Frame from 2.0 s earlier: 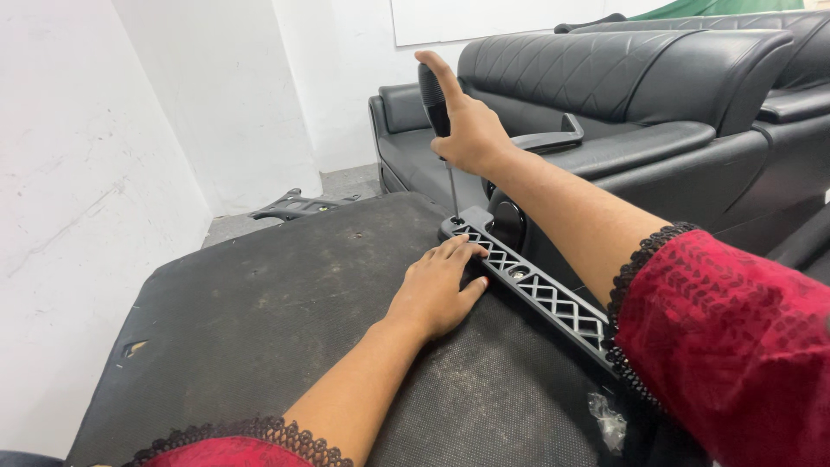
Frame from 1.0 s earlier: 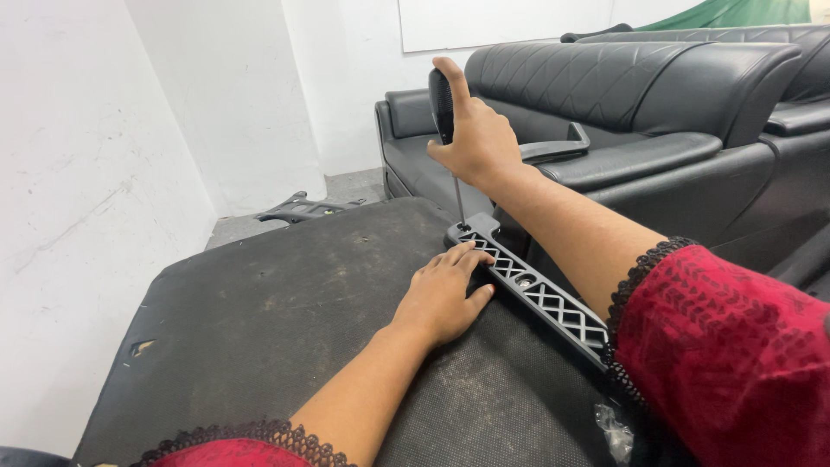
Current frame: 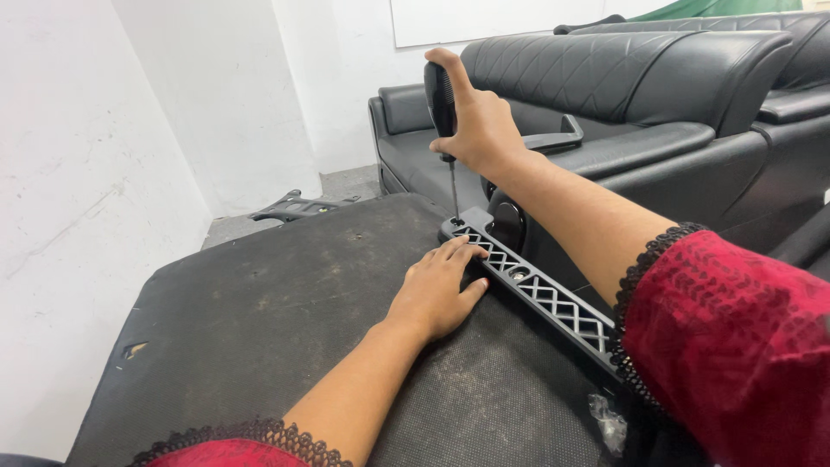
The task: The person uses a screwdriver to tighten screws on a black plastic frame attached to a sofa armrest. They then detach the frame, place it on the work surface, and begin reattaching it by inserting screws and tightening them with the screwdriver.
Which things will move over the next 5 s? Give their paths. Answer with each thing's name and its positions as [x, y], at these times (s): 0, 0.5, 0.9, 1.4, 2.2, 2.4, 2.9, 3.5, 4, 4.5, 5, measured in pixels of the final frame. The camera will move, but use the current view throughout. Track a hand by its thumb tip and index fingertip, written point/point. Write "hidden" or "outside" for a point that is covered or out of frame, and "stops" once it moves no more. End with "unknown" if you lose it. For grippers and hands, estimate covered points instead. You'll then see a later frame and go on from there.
black-handled screwdriver: [446, 130] [458, 129] [464, 129] [457, 129] [447, 127] [447, 127] [450, 126] [455, 126] [467, 130] [458, 127] [444, 131]
right hand: [434, 149]/[436, 58] [448, 147]/[454, 51] [462, 143]/[467, 45] [443, 146]/[456, 51] [446, 147]/[442, 49] [438, 149]/[436, 48] [449, 138]/[445, 47] [461, 140]/[457, 47] [456, 147]/[469, 58] [447, 143]/[463, 43] [438, 141]/[443, 53]

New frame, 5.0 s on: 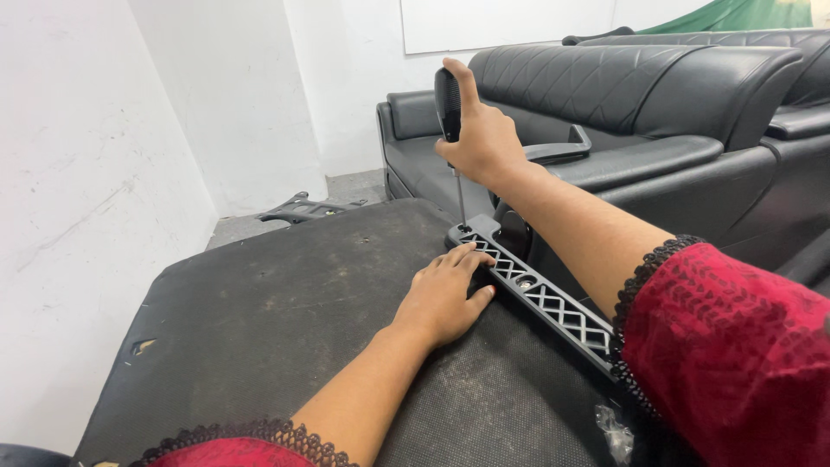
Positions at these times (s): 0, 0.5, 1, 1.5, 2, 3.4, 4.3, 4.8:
black-handled screwdriver: [453, 136] [454, 137] [460, 134] [466, 134] stops
right hand: [447, 147]/[453, 60] [445, 151]/[453, 65] [459, 144]/[459, 58] [462, 145]/[464, 59] [464, 150]/[468, 59] [466, 149]/[470, 61] [458, 157]/[457, 61] [463, 150]/[475, 59]

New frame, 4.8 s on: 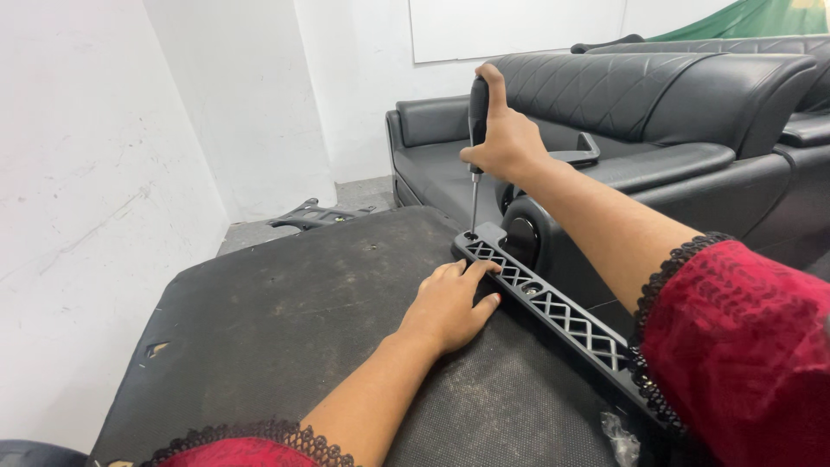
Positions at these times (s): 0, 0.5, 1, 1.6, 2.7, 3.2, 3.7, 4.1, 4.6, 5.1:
black-handled screwdriver: [477, 145] [473, 146] [476, 146] [480, 148] [473, 148] [480, 149] [470, 149] [474, 149] [468, 146] [456, 153]
left hand: [496, 299]/[495, 265] [496, 302]/[494, 265] [492, 307]/[487, 269] [493, 309]/[487, 273] [498, 314]/[496, 272] stops
right hand: [470, 157]/[484, 67] [459, 161]/[472, 73] [470, 160]/[480, 74] [472, 149]/[489, 74] [464, 163]/[468, 70] [466, 161]/[486, 79] [462, 164]/[464, 75] [464, 161]/[474, 76] [460, 162]/[460, 70] [450, 167]/[443, 79]

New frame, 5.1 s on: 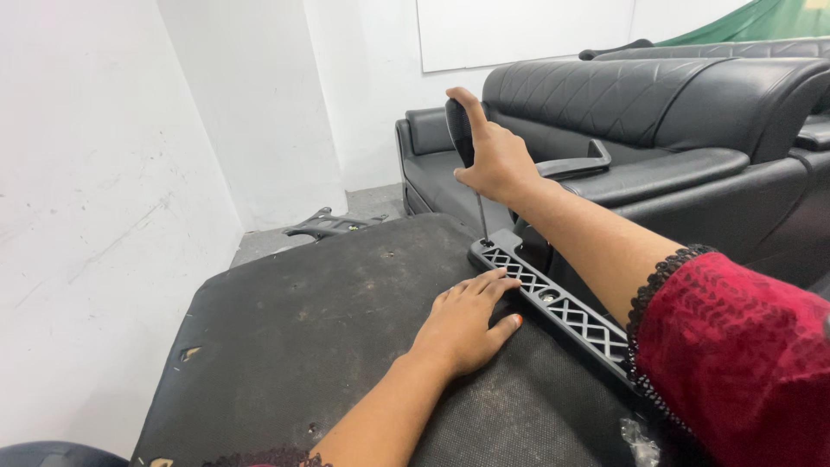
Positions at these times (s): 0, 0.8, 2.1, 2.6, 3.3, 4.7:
black-handled screwdriver: [468, 162] [476, 159] [490, 156] [508, 158] [494, 155] [504, 159]
right hand: [463, 176]/[454, 91] [469, 175]/[473, 85] [478, 166]/[489, 77] [490, 167]/[522, 86] [488, 167]/[499, 85] [490, 175]/[515, 90]

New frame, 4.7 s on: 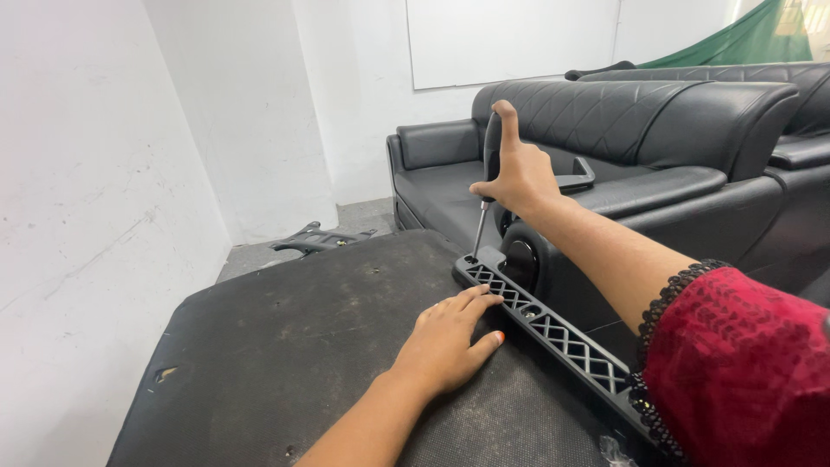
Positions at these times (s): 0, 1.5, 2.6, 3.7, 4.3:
right hand: [477, 191]/[500, 108] [468, 174]/[490, 117] [462, 162]/[491, 115] [474, 179]/[483, 95] [473, 179]/[495, 103]

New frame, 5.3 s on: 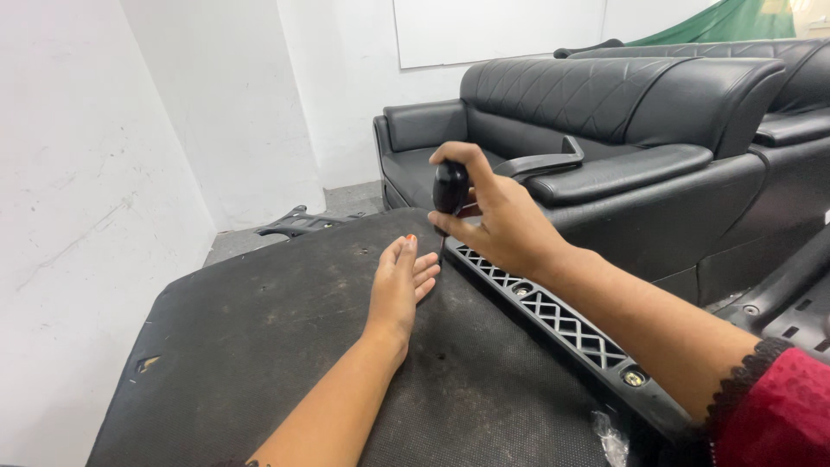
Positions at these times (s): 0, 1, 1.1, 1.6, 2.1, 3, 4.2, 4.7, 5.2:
black-handled screwdriver: [449, 197] [445, 293] [445, 293] [455, 300] stops
curved black plastic chair armrest: [532, 163] [532, 163] [532, 163] [532, 163] [532, 163] [532, 163] [486, 141] [477, 142] [474, 145]
left hand: [407, 238]/[407, 241] [430, 266]/[446, 268] [430, 265]/[447, 266] [441, 249]/[434, 238] [462, 227]/[448, 210] [493, 239]/[465, 209] [497, 253]/[472, 222] stops
right hand: [434, 220]/[443, 160] [436, 348]/[435, 303] [433, 344]/[437, 301] [456, 270]/[476, 249] [476, 260]/[497, 240] [510, 220]/[534, 192] [498, 162]/[499, 180] [495, 165]/[489, 181] [484, 170]/[482, 182]

